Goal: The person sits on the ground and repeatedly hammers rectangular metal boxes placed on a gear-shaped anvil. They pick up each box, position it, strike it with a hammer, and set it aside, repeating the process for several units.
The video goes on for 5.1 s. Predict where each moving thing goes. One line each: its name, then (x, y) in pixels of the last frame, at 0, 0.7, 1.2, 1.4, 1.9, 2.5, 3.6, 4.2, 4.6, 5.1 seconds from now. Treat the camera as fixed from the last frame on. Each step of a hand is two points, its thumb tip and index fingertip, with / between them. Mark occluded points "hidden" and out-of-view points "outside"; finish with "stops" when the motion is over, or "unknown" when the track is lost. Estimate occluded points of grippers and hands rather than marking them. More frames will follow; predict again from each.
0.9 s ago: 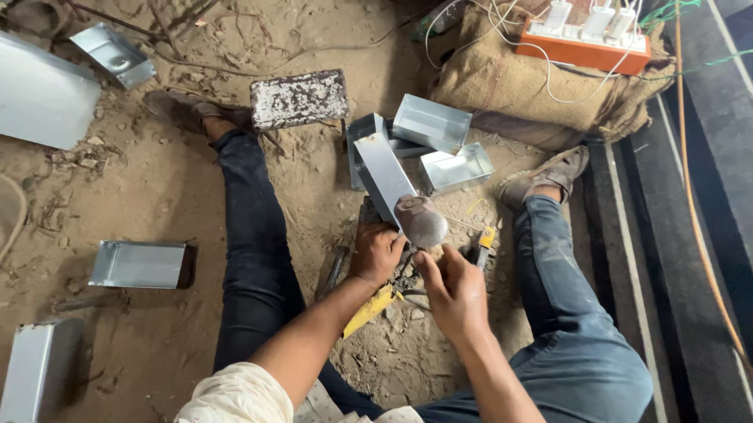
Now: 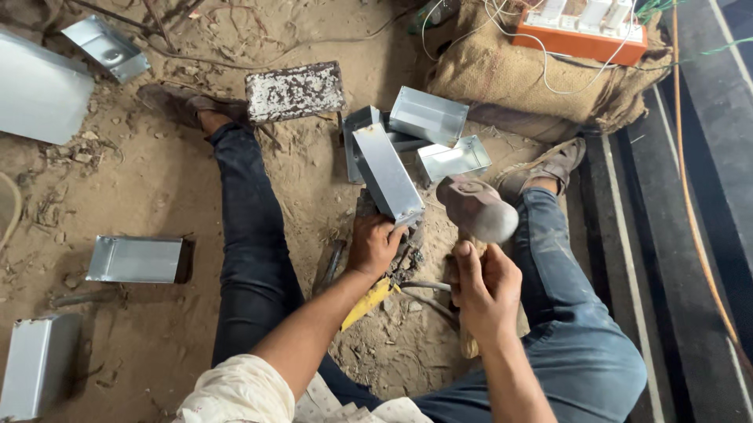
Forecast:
ball-peen hammer with wooden handle: (471, 244) (429, 240) (437, 237) (434, 236) (463, 225) (460, 246) (473, 252) (440, 244) (437, 227) (455, 218)
rectangular sheet-metal box: (387, 175) (379, 170) (376, 169) (377, 170) (377, 173) (371, 166) (369, 194) (371, 192) stops
left hand: (403, 228)/(395, 233) (401, 227)/(395, 228) (402, 226)/(393, 229) (402, 226)/(399, 223) (399, 225)/(397, 222) (393, 201)/(376, 187) (395, 165)/(379, 184) (399, 168)/(382, 183) (399, 169)/(380, 183) (397, 172)/(377, 190)
right hand: (462, 248)/(454, 260) (422, 243)/(427, 255) (423, 241)/(428, 248) (423, 238)/(433, 258) (450, 227)/(446, 241) (452, 242)/(448, 264) (459, 249)/(452, 266) (431, 238)/(435, 257) (430, 234)/(431, 251) (438, 222)/(439, 240)

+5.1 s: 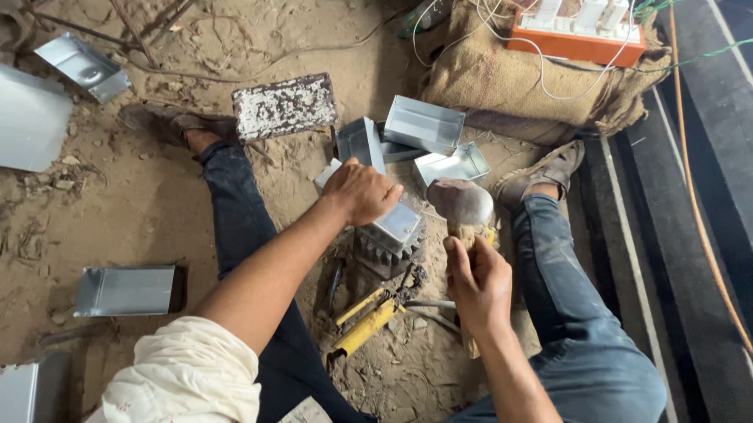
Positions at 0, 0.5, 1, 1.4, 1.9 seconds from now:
ball-peen hammer with wooden handle: (461, 237) (436, 254) (447, 256) (451, 239) (470, 261)
right hand: (444, 242)/(445, 260) (425, 257)/(437, 272) (432, 260)/(439, 279) (438, 245)/(443, 265) (465, 259)/(456, 282)

